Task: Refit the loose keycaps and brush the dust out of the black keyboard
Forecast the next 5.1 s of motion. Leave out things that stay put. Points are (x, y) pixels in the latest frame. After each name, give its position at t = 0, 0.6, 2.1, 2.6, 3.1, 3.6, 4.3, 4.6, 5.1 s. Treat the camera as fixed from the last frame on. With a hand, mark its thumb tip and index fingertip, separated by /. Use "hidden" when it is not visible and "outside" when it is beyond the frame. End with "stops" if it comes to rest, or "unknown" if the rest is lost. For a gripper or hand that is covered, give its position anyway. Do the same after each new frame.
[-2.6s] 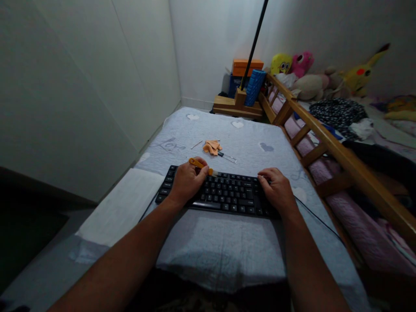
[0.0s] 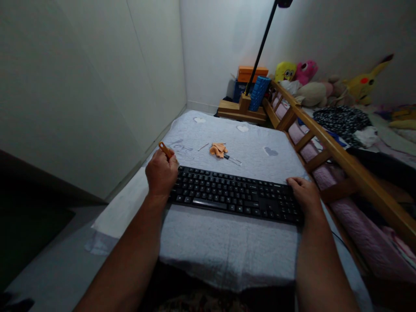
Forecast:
small orange-handled brush: (168, 153) (164, 152) (169, 161) (170, 167) (167, 157) (169, 155) (175, 171) (184, 167) (171, 160)
left hand: (175, 157)/(175, 154) (172, 155)/(171, 153) (175, 162)/(176, 162) (176, 163)/(176, 168) (174, 158)/(175, 159) (177, 153)/(177, 154) (183, 172)/(181, 173) (191, 168)/(188, 169) (180, 161)/(178, 163)

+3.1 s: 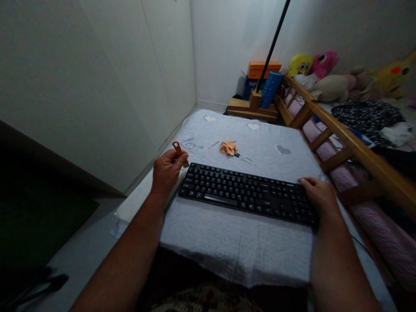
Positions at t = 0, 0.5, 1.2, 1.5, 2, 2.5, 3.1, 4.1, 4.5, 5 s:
small orange-handled brush: (181, 153) (183, 152) (188, 167) (196, 163) (184, 156) (184, 166) (183, 155) (179, 168) (179, 180) (183, 186)
left hand: (187, 155)/(187, 156) (190, 150)/(189, 151) (195, 168)/(193, 169) (203, 164)/(199, 165) (192, 158)/(191, 160) (191, 165)/(188, 169) (189, 154)/(188, 156) (186, 171)/(184, 174) (184, 181)/(185, 182) (188, 186)/(188, 188)

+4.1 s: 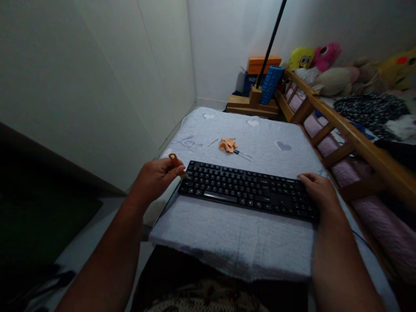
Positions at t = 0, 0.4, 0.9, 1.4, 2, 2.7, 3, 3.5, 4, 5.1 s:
small orange-handled brush: (178, 166) (178, 178) (182, 184) (181, 181) (186, 183) (202, 193) (204, 192) (182, 169) (172, 169) (169, 191)
left hand: (184, 168)/(184, 171) (183, 179)/(184, 180) (187, 184)/(187, 185) (187, 180)/(184, 186) (193, 182)/(193, 184) (209, 193)/(210, 196) (209, 190)/(212, 192) (188, 169)/(190, 172) (180, 170)/(182, 173) (175, 190)/(179, 192)

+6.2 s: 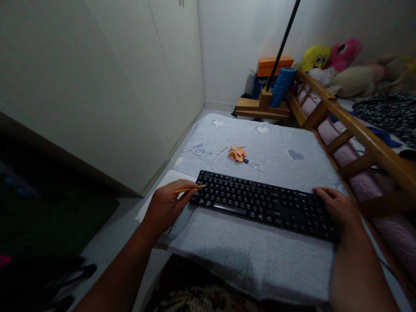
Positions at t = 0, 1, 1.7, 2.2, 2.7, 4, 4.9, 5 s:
small orange-handled brush: (189, 189) (192, 202) (203, 184) (195, 201) (203, 175) (208, 181) (206, 175) (208, 176)
left hand: (196, 190)/(198, 189) (199, 204)/(201, 207) (209, 185)/(209, 187) (202, 201)/(204, 206) (210, 178)/(211, 180) (214, 183)/(215, 185) (213, 179)/(213, 180) (214, 178)/(214, 180)

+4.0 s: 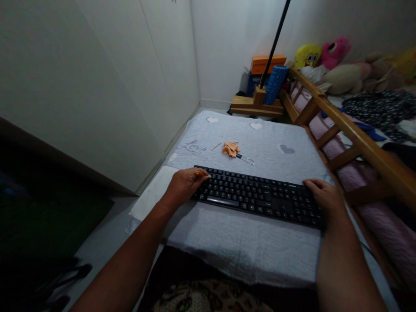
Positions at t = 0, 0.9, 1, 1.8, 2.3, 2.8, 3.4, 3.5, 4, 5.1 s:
small orange-handled brush: (202, 175) (199, 168) (201, 169) (201, 174) (202, 185) (197, 186) (218, 181) (233, 183) (217, 186) (232, 185)
left hand: (207, 177)/(208, 178) (206, 172)/(207, 174) (207, 172)/(208, 174) (208, 175)/(208, 178) (207, 188)/(207, 193) (202, 188)/(204, 191) (210, 187)/(211, 184) (202, 179)/(202, 175) (187, 180)/(191, 177) (191, 189)/(195, 179)
right hand: (305, 182)/(303, 184) (305, 182)/(303, 184) (305, 182)/(303, 184) (305, 182)/(303, 184) (306, 182)/(304, 184) (265, 179)/(261, 179) (219, 192)/(218, 195) (223, 188)/(223, 190) (213, 187)/(210, 189) (225, 183)/(225, 188)

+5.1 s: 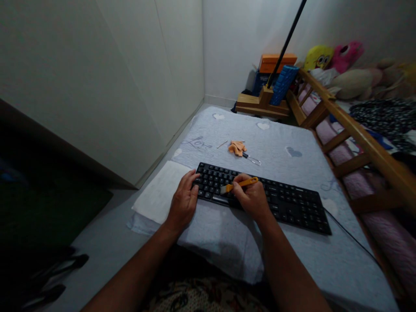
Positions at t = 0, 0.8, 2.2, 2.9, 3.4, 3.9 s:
small orange-handled brush: (239, 185) (244, 183) (236, 186) (256, 189) (267, 191) (278, 196)
left hand: (197, 186)/(201, 176) (195, 186)/(199, 175) (198, 187)/(200, 175) (200, 187)/(202, 175) (194, 189)/(198, 173) (192, 191)/(193, 171)
right hand: (233, 183)/(232, 188) (237, 182)/(236, 186) (232, 186)/(231, 190) (253, 188)/(251, 192) (259, 191)/(257, 196) (272, 194)/(270, 198)

